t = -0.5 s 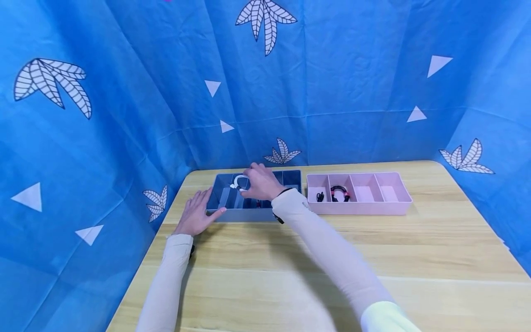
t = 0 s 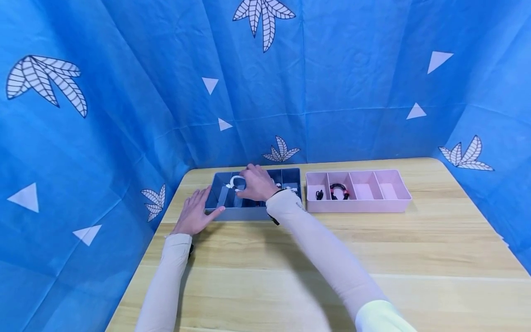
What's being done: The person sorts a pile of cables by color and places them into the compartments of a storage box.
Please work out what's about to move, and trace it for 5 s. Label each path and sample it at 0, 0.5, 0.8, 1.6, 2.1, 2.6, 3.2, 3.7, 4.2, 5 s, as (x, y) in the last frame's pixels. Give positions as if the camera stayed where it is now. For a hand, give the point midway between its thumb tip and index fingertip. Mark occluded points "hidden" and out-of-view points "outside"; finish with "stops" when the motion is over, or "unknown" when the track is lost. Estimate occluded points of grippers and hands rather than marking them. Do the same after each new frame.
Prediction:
right hand: (234, 185) (229, 186) (229, 187) (229, 189) (229, 192) (232, 191) (234, 177) (244, 176) (266, 171) (303, 172)

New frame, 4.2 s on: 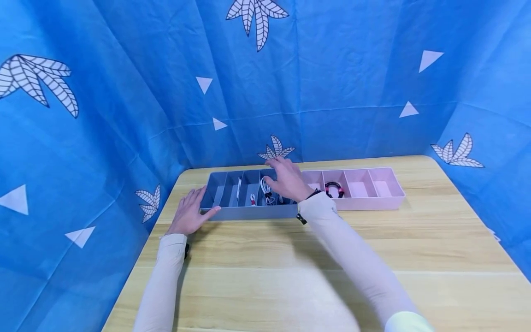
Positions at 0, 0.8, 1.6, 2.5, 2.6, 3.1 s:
right hand: (261, 171) (297, 170) (331, 165) (336, 171) (336, 171) unknown

